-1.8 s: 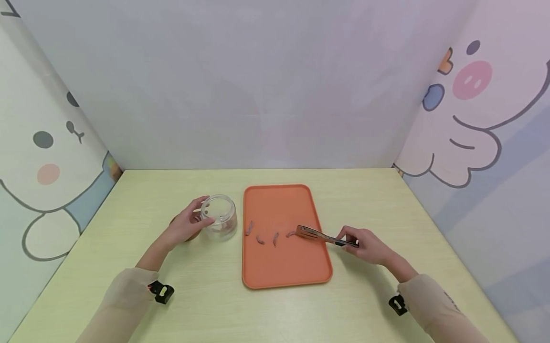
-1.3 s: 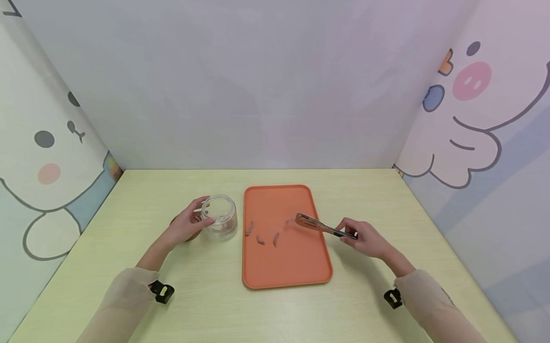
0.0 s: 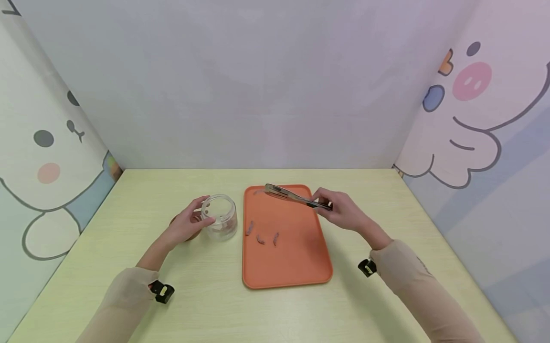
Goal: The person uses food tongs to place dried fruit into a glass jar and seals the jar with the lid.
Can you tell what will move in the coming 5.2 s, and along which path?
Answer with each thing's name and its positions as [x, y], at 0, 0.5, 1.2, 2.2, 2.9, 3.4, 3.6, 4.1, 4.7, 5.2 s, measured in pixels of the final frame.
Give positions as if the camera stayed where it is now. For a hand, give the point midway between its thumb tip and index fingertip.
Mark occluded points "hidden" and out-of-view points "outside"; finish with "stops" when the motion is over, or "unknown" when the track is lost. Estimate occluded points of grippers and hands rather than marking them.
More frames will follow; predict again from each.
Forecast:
metal food tongs: [300, 199] [281, 196] [263, 207] [271, 207] [288, 221] [292, 235] [292, 239] [291, 245] stops
dried fruit strip: [258, 191] [237, 188] [221, 200] hidden hidden hidden hidden hidden hidden hidden
right hand: [313, 208] [294, 206] [274, 215] [281, 216] [299, 230] [304, 245] [303, 248] [302, 254] stops

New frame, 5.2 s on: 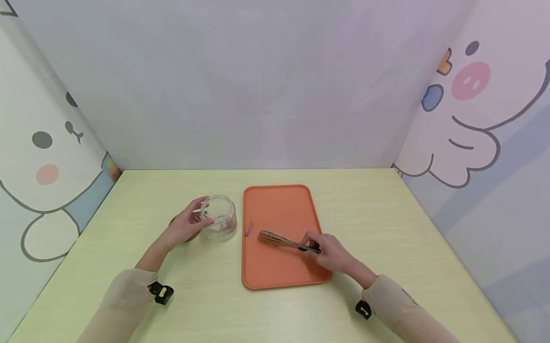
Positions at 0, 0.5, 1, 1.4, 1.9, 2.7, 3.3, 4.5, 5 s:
metal food tongs: [293, 244] [297, 235] [298, 218] [291, 210] [275, 203] [253, 207] [260, 204] [301, 220] [306, 238]
dried fruit strip: [263, 237] [268, 226] [268, 208] [260, 199] [242, 192] [221, 199] hidden hidden hidden
right hand: [306, 254] [310, 245] [310, 229] [302, 221] [287, 213] [266, 216] [271, 214] [312, 230] [318, 248]

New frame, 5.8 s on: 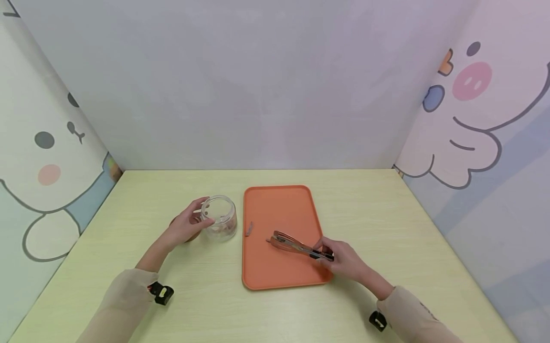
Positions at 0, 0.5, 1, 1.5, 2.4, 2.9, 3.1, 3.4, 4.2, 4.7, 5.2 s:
metal food tongs: [306, 250] [305, 249] [306, 249] [309, 242] [314, 212] [301, 207] [291, 209] [283, 211] [259, 206] [253, 206] [266, 204]
dried fruit strip: [272, 243] [271, 243] [272, 243] [274, 233] [278, 199] [264, 196] [254, 198] [245, 201] [221, 199] hidden hidden
right hand: [318, 260] [318, 261] [317, 261] [321, 254] [324, 223] [312, 219] [303, 221] [294, 222] [270, 214] [265, 215] [277, 214]

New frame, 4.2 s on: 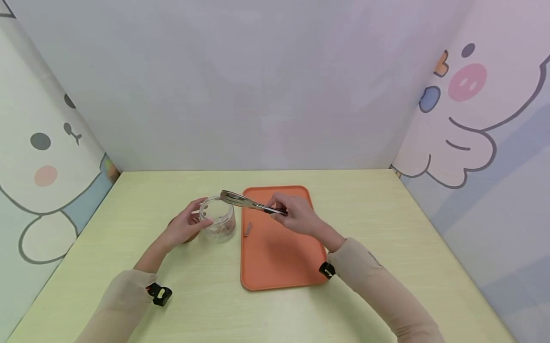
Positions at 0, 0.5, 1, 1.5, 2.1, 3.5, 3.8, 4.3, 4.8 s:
metal food tongs: [257, 206] [251, 207] [264, 204] [282, 216] [277, 226] [272, 236] [273, 235] [281, 228] [288, 213]
dried fruit strip: [247, 230] [247, 230] [247, 230] [247, 230] [247, 230] [248, 231] [248, 231] [257, 222] [263, 207]
right hand: [269, 214] [263, 215] [275, 214] [291, 223] [286, 235] [282, 244] [284, 245] [292, 238] [299, 223]

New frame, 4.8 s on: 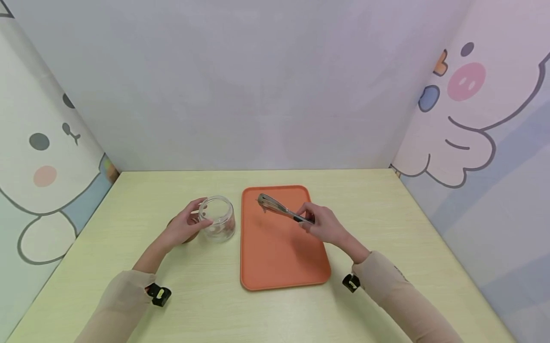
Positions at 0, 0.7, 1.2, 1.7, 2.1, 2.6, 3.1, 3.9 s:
metal food tongs: [288, 212] [287, 199] [266, 199] [251, 205] [244, 208] [258, 202] [280, 198] [309, 199]
dried fruit strip: [263, 207] [259, 193] [237, 193] [223, 200] [217, 205] hidden hidden hidden
right hand: [299, 223] [298, 210] [279, 210] [264, 216] [257, 217] [268, 213] [288, 210] [313, 210]

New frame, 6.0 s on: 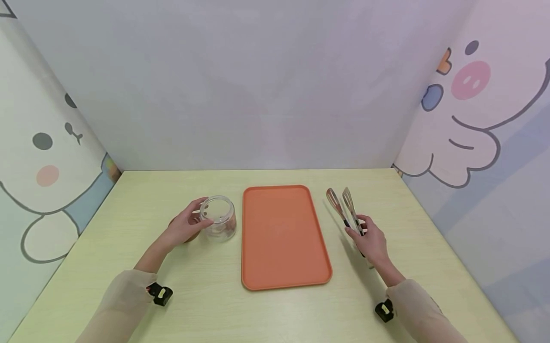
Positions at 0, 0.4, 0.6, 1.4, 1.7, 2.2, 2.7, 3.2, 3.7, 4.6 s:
metal food tongs: [353, 223] [356, 226] [357, 227] [356, 232] stops
right hand: [354, 224] [358, 225] [359, 225] [359, 231] [359, 229] [344, 214] [310, 219] [279, 218] [261, 211] [239, 218]

